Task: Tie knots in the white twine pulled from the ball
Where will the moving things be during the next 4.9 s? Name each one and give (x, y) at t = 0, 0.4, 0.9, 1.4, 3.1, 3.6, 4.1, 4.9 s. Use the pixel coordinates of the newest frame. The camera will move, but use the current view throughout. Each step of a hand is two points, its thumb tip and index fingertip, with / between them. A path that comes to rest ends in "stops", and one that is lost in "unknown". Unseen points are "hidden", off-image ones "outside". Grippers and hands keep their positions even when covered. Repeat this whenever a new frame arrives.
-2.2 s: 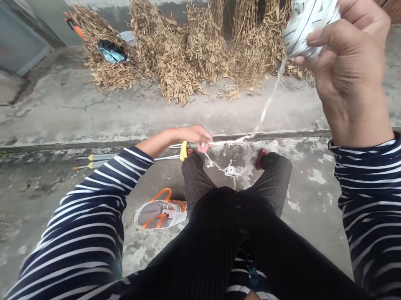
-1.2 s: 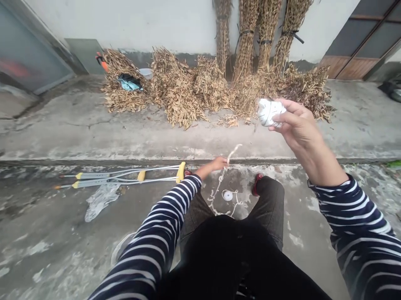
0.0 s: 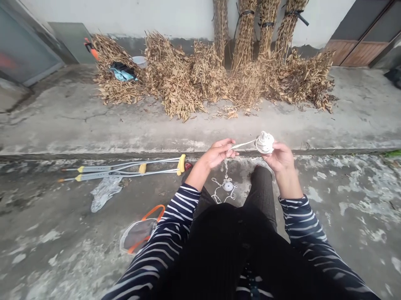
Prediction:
ball of white twine: (264, 142) (257, 152) (251, 159) (243, 162) (311, 100) (295, 98) (284, 102) (271, 113)
left hand: (234, 147)/(235, 145) (251, 153)/(251, 146) (240, 152)/(240, 153) (233, 140)/(231, 140) unknown
right hand: (268, 147)/(262, 135) (262, 156)/(258, 143) (254, 168)/(252, 144) (247, 170)/(242, 147) (310, 114)/(324, 89) (292, 110)/(304, 86) (282, 111)/(293, 90) (272, 119)/(280, 101)

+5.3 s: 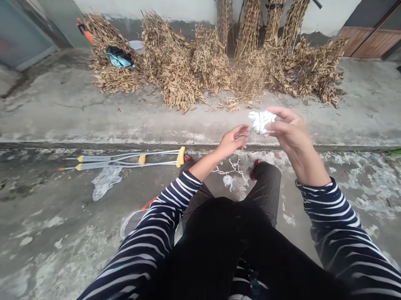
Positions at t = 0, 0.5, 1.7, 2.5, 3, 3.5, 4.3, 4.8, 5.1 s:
ball of white twine: (262, 122) (255, 133) (253, 138) (244, 133) (246, 155) (255, 145) (264, 161) (265, 165) (264, 169)
left hand: (248, 139)/(249, 127) (248, 136)/(250, 140) (243, 148)/(244, 151) (244, 153)/(247, 160) (240, 147)/(244, 157) (234, 160)/(232, 167) (223, 139)/(214, 141) (257, 173)/(259, 168) (248, 163)/(243, 168)
right hand: (263, 127)/(266, 112) (257, 137)/(258, 125) (257, 142)/(256, 131) (245, 139)/(243, 132) (239, 157)/(236, 149) (252, 149)/(249, 143) (269, 165)/(259, 155) (265, 170)/(263, 157) (266, 172)/(259, 161)

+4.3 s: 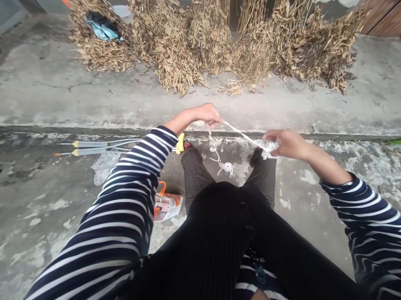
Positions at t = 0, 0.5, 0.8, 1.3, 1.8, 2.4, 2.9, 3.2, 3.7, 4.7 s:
ball of white twine: (269, 148) (270, 152) (269, 156) (255, 152) (257, 155) (258, 149) (252, 152) (250, 152) (252, 147) (255, 129)
left hand: (226, 124)/(217, 127) (260, 160)/(263, 155) (253, 150)/(247, 154) (238, 152)/(237, 152) (215, 131)/(210, 134) (247, 151)/(250, 146) (240, 143)/(231, 147) (244, 144)/(233, 149) (244, 146)/(243, 150) (248, 126)/(250, 124)
right hand: (274, 152)/(263, 141) (270, 157)/(268, 143) (271, 159)/(264, 148) (259, 154)/(248, 140) (258, 156)/(252, 148) (258, 153)/(257, 141) (254, 156)/(249, 144) (252, 158)/(245, 142) (253, 150)/(253, 140) (256, 130)/(254, 122)

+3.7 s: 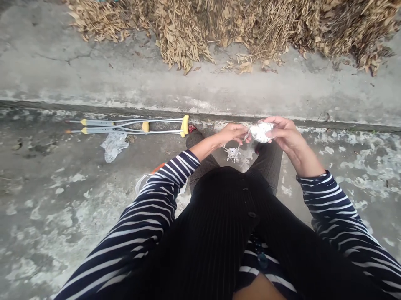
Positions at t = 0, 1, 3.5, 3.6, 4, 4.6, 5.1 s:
ball of white twine: (261, 132) (267, 111) hidden outside outside (375, 24) (365, 45)
left hand: (252, 131)/(251, 135) (259, 108)/(261, 107) (252, 141)/(254, 139) (224, 138)/(225, 135) (297, 7)/(306, 21) (231, 57)/(237, 65) (232, 133)/(236, 134)
right hand: (262, 135)/(263, 124) (268, 112)/(266, 103) unknown

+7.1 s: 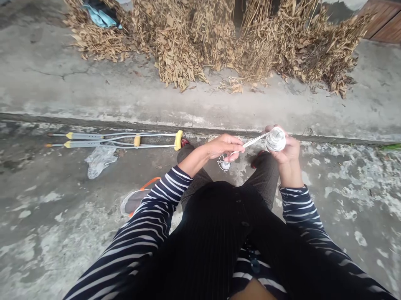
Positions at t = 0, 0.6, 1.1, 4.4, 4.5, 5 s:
ball of white twine: (275, 139) (256, 151) (253, 154) (302, 90) (290, 96) (271, 108)
left hand: (245, 150)/(240, 154) (247, 162)/(241, 167) (255, 168)/(250, 172) (216, 144)/(219, 142) (230, 134)/(232, 128) (257, 128)/(257, 127)
right hand: (278, 140)/(278, 134) (256, 159)/(257, 145) (253, 162)/(256, 147) (292, 98)/(310, 81) (282, 103)/(295, 87) (265, 112)/(274, 101)

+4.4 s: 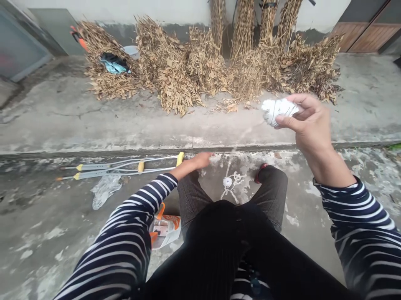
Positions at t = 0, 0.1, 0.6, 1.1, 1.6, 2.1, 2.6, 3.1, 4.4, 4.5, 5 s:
ball of white twine: (279, 112) (271, 117) (258, 127) (259, 128) (251, 136) (244, 156) (241, 166) (246, 183) (248, 178) (249, 177) (255, 180)
left hand: (215, 163)/(217, 160) (227, 152)/(229, 146) (250, 145)/(250, 144) (248, 149)/(246, 154) (243, 165)/(241, 170) (235, 145)/(239, 149) (232, 154)/(236, 157) (230, 166)/(226, 163) (237, 165)/(238, 160) (237, 168)/(237, 163) (233, 177)/(231, 174)
right hand: (271, 120)/(285, 103) (265, 124)/(275, 108) (253, 132)/(261, 120) (255, 131)/(261, 122) (248, 142)/(252, 134) (242, 162)/(241, 153) (235, 171)/(239, 164) (246, 185)/(240, 179) (249, 184)/(242, 170) (250, 183)/(243, 170) (257, 185)/(251, 173)

